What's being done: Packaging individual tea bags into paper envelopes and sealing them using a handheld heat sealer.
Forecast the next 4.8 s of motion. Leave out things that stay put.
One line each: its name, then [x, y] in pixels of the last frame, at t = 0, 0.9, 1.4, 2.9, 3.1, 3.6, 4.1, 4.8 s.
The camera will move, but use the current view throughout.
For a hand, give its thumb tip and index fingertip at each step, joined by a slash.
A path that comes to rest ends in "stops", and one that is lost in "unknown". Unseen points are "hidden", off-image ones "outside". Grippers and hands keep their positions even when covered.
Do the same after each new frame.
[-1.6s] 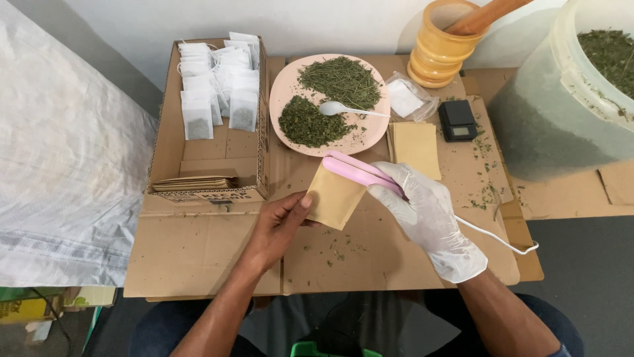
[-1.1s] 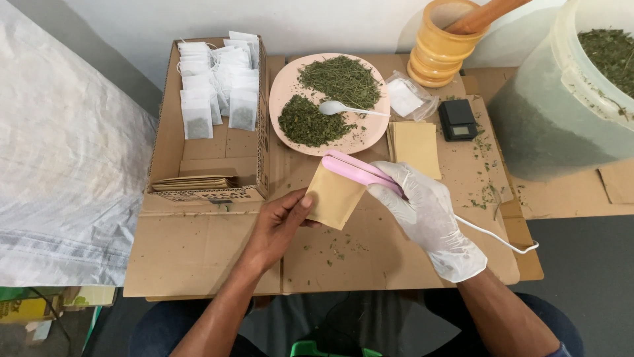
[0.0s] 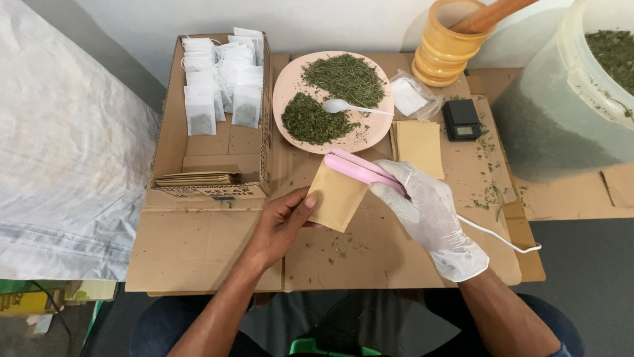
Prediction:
tan paper envelope: [337, 195] [338, 196] [336, 196] [322, 222] [321, 223] [321, 201] [321, 202] [323, 210]
pink handheld heat sealer: [371, 174] [370, 174] [368, 175] [349, 192] [349, 192] [353, 189] [355, 198] [357, 209]
left hand: [312, 197]/[326, 186] [309, 195]/[326, 186] [310, 194]/[323, 174] [315, 204]/[314, 173] [315, 205]/[315, 177] [321, 208]/[316, 170] [326, 210]/[324, 198] [327, 216]/[320, 211]
right hand: [373, 182]/[374, 165] [372, 182]/[374, 163] [369, 185]/[371, 164] [356, 202]/[351, 177] [354, 203]/[351, 178] [360, 203]/[358, 178] [362, 201]/[349, 191] [365, 211]/[346, 204]

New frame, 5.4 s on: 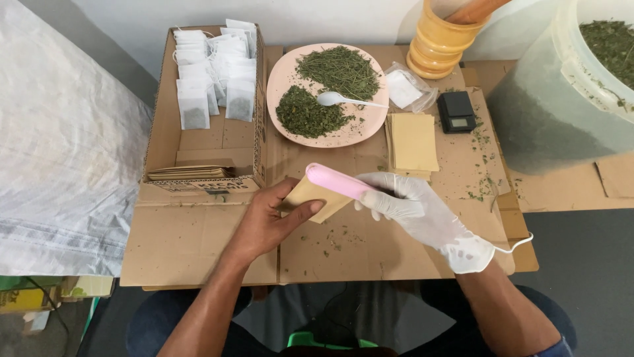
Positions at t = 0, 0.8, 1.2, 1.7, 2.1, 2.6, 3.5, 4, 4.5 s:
tan paper envelope: [320, 197] [325, 199] [326, 199] [324, 196] [320, 189] [304, 188] [293, 176] [282, 167] [265, 163]
pink handheld heat sealer: [354, 188] [356, 172] [356, 172] [354, 172] [412, 152] [484, 162] [469, 172] [458, 180] [458, 180]
left hand: [318, 207]/[315, 199] [299, 186]/[320, 189] [300, 187]/[319, 189] [298, 184]/[319, 185] [291, 183]/[310, 181] [272, 188]/[289, 186] [267, 173]/[266, 199] [253, 172]/[279, 164] [237, 175]/[263, 177]
right hand: [360, 194]/[348, 179] [360, 182]/[360, 160] [360, 183]/[360, 160] [356, 186]/[358, 161] [397, 169]/[410, 140] [472, 176]/[496, 165] [457, 172]/[490, 191] [347, 183]/[336, 175] [303, 172]/[301, 171]

